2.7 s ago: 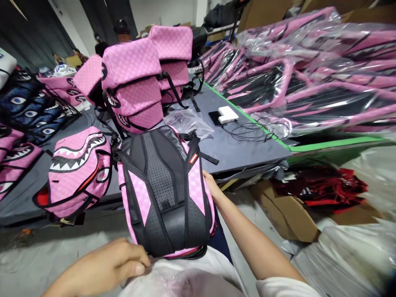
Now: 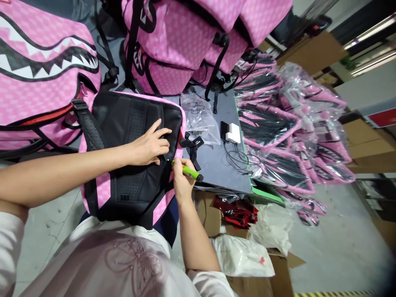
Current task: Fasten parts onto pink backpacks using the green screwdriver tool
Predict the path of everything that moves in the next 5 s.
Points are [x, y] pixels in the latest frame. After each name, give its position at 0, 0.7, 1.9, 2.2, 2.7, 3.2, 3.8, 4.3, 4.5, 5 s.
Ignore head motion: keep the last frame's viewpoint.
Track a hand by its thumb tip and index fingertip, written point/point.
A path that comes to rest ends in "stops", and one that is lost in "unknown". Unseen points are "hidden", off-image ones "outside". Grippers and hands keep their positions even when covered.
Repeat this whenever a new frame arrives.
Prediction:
pink shark backpack with black back: [131, 157] [131, 155] [132, 155] [130, 155] [133, 179] [165, 211] [154, 193] [156, 194] [152, 192] [145, 187]
green screwdriver: [191, 172] [187, 166] [190, 165] [185, 168] [192, 174] [204, 186] [164, 163] [173, 171] [170, 166] [160, 158]
left hand: [159, 161]/[163, 155] [160, 159]/[162, 155] [161, 158]/[162, 154] [160, 158]/[161, 154] [162, 161]/[160, 149] [176, 171]/[172, 165] [149, 141]/[162, 115] [141, 158]/[168, 123] [144, 152]/[167, 122] [145, 148]/[158, 124]
right hand: [175, 158]/[172, 164] [175, 154]/[173, 164] [175, 154]/[173, 163] [173, 156]/[171, 163] [179, 162]/[175, 169] [190, 183]/[193, 162] [149, 160]/[155, 144] [158, 162]/[163, 157] [156, 164]/[157, 156] [153, 165]/[152, 158]

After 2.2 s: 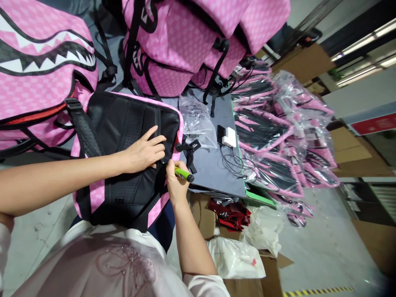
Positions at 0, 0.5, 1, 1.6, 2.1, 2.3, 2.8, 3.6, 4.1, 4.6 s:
pink shark backpack with black back: [127, 158] [129, 184] [161, 220] [150, 199] [152, 200] [148, 198] [141, 192] [133, 185] stops
green screwdriver: [183, 173] [190, 180] [202, 194] [161, 168] [171, 177] [167, 172] [158, 163] [157, 162] [157, 161] [154, 160]
left hand: [158, 161]/[158, 158] [159, 165]/[157, 153] [174, 178]/[170, 171] [146, 145]/[161, 118] [138, 162]/[167, 127] [141, 156]/[166, 125] [142, 151]/[156, 127] [141, 147]/[155, 129] stops
right hand: [171, 160]/[168, 168] [177, 167]/[172, 174] [188, 192]/[192, 170] [146, 165]/[153, 148] [155, 167]/[161, 161] [153, 170]/[155, 161] [150, 170]/[149, 162] [158, 164]/[144, 163] stops

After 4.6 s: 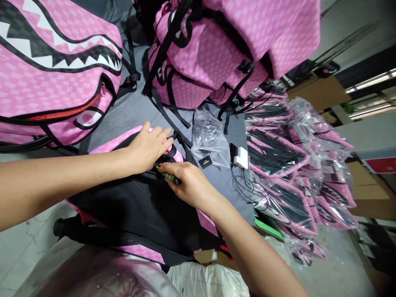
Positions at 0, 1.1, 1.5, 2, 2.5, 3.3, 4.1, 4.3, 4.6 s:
pink shark backpack with black back: [142, 198] [155, 214] [158, 211] [160, 211] [163, 213] [159, 205] [154, 203] [151, 203] [149, 203]
green screwdriver: [170, 175] [163, 181] [158, 177] [160, 177] [155, 173] [142, 169] stops
left hand: [156, 157]/[172, 139] [134, 162]/[168, 130] [134, 165]/[168, 130] [131, 152]/[165, 132] [127, 149]/[164, 130] [123, 146]/[158, 125] [123, 146]/[155, 126] stops
right hand: [170, 179]/[158, 174] [160, 183]/[152, 176] [155, 181]/[149, 174] [156, 179]/[149, 171] [149, 175]/[144, 167] [136, 165]/[135, 163] [136, 167]/[132, 161] stops

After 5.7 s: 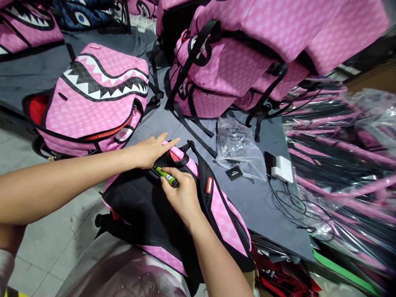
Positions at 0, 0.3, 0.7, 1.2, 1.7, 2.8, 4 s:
pink shark backpack with black back: [173, 214] [172, 213] [164, 200] [177, 205] [180, 220] [178, 229] [172, 222]
green screwdriver: [167, 177] [168, 177] [248, 192] [239, 173] [291, 199] [190, 182] [166, 171]
small black card: [234, 173] [234, 173] [234, 173] [235, 169] [265, 177] [178, 166] hidden
left hand: [152, 158]/[179, 140] [151, 158]/[179, 140] [153, 152]/[178, 138] [159, 156]/[181, 139] [171, 164]/[198, 146] [178, 175]/[174, 176] [162, 183]/[158, 142]
right hand: [162, 178]/[158, 171] [159, 176]/[157, 169] [236, 177]/[230, 173] [232, 172]/[240, 176] [283, 193]/[274, 193] [192, 187]/[185, 187] [164, 174]/[159, 166]

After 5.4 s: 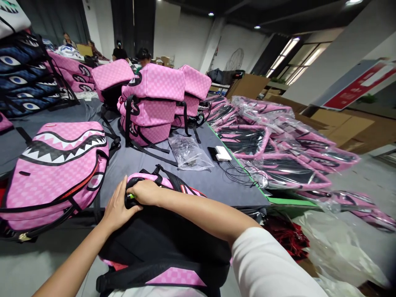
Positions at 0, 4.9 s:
pink shark backpack with black back: [164, 235] [176, 43]
green screwdriver: [131, 195] [204, 212]
right hand: [135, 198]/[128, 197] [200, 214]/[188, 202]

